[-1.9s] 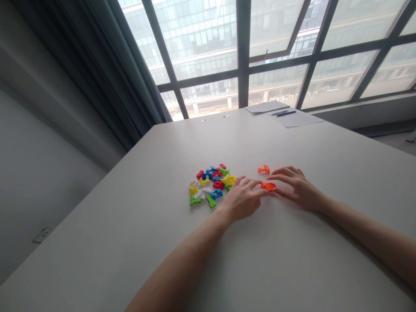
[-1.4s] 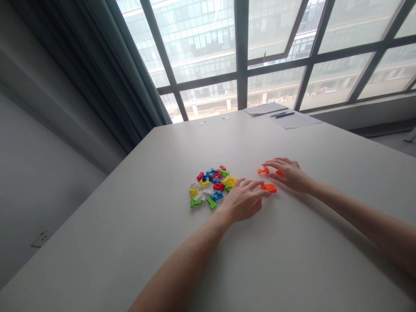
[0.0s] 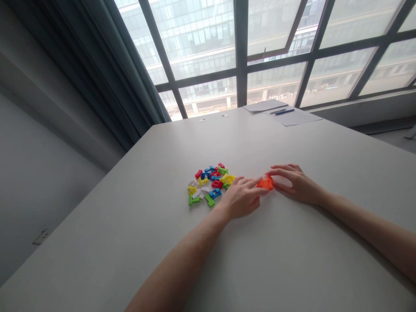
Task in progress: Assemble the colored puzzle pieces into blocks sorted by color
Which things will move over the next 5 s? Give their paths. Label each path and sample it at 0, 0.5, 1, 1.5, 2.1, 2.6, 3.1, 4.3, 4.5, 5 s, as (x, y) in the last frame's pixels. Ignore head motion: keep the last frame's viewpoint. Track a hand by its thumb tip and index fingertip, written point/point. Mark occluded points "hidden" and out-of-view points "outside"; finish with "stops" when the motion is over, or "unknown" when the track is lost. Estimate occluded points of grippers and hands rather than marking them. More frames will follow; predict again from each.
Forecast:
orange puzzle piece: (265, 185) (265, 187) (265, 187) (264, 189) (265, 190) (268, 192) stops
orange puzzle piece: (268, 179) (267, 181) (267, 181) (262, 184) (263, 185) (263, 187) (263, 186) (265, 187) (265, 187) (262, 185)
orange puzzle piece: (280, 171) (280, 171) (274, 180) (268, 182) (268, 181) (267, 179) (268, 178) (274, 175) stops
left hand: (258, 197)/(270, 194) (256, 195)/(263, 194) (253, 190)/(258, 184) (259, 194)/(259, 181) (265, 197)/(256, 184) (266, 198)/(262, 186) (263, 194)/(259, 184) (261, 194)/(264, 192) (260, 192)/(261, 192) (260, 191)/(259, 185)
right hand: (275, 183)/(268, 176) (287, 168)/(283, 162) (278, 182)/(277, 180) (271, 192)/(266, 177) (271, 190)/(265, 176) (273, 182)/(268, 176) (274, 181)/(271, 177) (279, 180)/(275, 172) (277, 180)/(275, 173) (277, 182)/(273, 174)

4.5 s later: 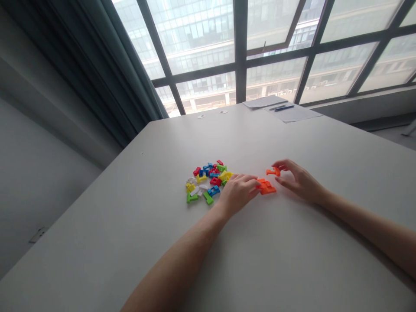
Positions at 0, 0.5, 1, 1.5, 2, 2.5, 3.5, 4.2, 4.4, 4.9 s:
orange puzzle piece: (273, 172) (272, 174) (272, 181) (270, 185) (269, 185) (268, 184) (270, 184) (272, 178) (270, 177) (261, 179)
left hand: (259, 189)/(260, 189) (259, 188)/(258, 182) (256, 186)/(255, 179) (255, 185)/(255, 178) (255, 185)/(257, 177) (256, 186)/(258, 177) (259, 187)/(259, 177) (259, 189)/(263, 180) (258, 188)/(264, 181) (260, 190)/(262, 174)
right hand: (277, 176)/(274, 169) (276, 179)/(273, 171) (274, 186)/(271, 181) (274, 194)/(272, 190) (274, 189)/(269, 184) (273, 188)/(265, 178) (275, 189)/(267, 178) (275, 176)/(275, 175) (274, 176)/(270, 175) (272, 186)/(261, 176)

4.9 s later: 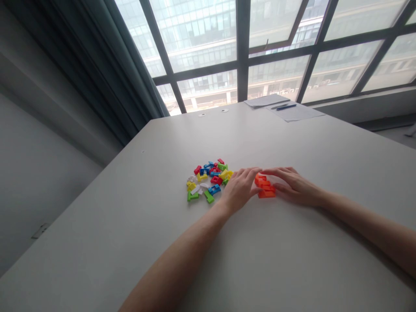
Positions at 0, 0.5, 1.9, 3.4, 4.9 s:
left hand: (261, 189)/(263, 173) (263, 189)/(260, 176) (268, 198)/(260, 174) (262, 186)/(254, 170) (233, 206)/(240, 205)
right hand: (273, 185)/(262, 175) (273, 188)/(267, 184) (271, 193)/(271, 190) (275, 174)/(276, 170) (276, 173)/(277, 175)

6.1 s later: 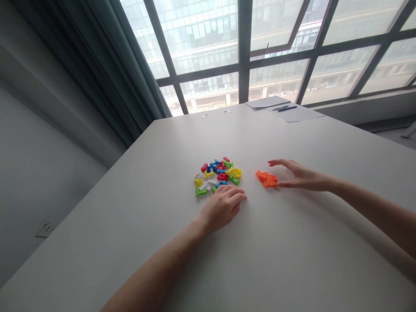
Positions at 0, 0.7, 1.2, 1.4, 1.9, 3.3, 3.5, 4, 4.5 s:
orange puzzle piece: (270, 184) (287, 178) (348, 162) (369, 156) hidden (367, 153) stops
orange puzzle piece: (266, 179) (283, 175) (343, 159) (364, 153) hidden (362, 151) stops
orange puzzle piece: (262, 176) (279, 171) (337, 156) (358, 150) hidden (357, 149) stops
green puzzle piece: (234, 180) (234, 180) (234, 180) (234, 180) (234, 180) (237, 188) (238, 190) (240, 191) (247, 181)
left hand: (240, 201)/(247, 201) (239, 201)/(247, 201) (239, 200)/(247, 200) (238, 200)/(246, 200) (230, 192)/(237, 186) (218, 186)/(219, 175) (223, 189)/(227, 180) (234, 196)/(235, 189) (231, 193)/(233, 187)
right hand: (276, 184)/(268, 165) (289, 181)/(270, 160) unknown

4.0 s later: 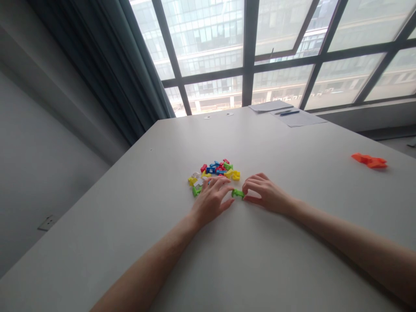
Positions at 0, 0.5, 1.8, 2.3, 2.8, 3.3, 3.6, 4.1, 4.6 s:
green puzzle piece: (238, 193) (246, 183) (255, 172) stops
green puzzle piece: (228, 166) (228, 166) (228, 166) (227, 166) (230, 160) (246, 186) (246, 188) (248, 186) (257, 179)
left hand: (232, 198)/(234, 191) (229, 194)/(231, 188) (210, 190)/(207, 183) (220, 169)/(225, 167) (228, 162)/(231, 162) (244, 191)/(244, 184) (246, 191)/(243, 183) (246, 194)/(244, 183) (243, 191)/(244, 183)
right hand: (243, 198)/(244, 196) (252, 184)/(250, 183) (262, 171)/(259, 170) (263, 167)/(260, 166) (265, 166)/(261, 165) (256, 184)/(251, 179) (251, 193)/(250, 187) (252, 191)/(252, 185) (262, 184)/(261, 179)

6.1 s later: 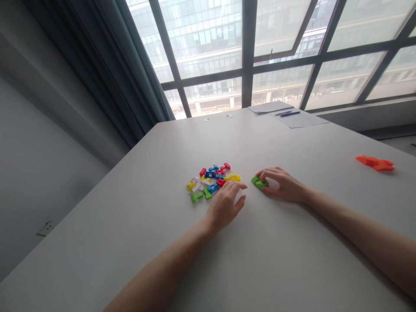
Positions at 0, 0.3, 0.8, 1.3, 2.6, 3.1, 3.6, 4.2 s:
green puzzle piece: (196, 197) (196, 197) (196, 197) (196, 197) (197, 197) (198, 194) (246, 198) (247, 198)
left hand: (243, 196)/(247, 190) (243, 196)/(247, 190) (243, 196)/(247, 190) (242, 196)/(247, 190) (194, 200)/(194, 194) (198, 200)/(198, 196) (241, 204)/(245, 195) (243, 206)/(243, 193)
right hand: (264, 189)/(263, 186) (265, 189)/(261, 185) (261, 188)/(258, 181) (260, 191)/(254, 177) (263, 182)/(258, 175) (263, 179)/(260, 175) (258, 194)/(252, 189) (254, 199)/(251, 196)

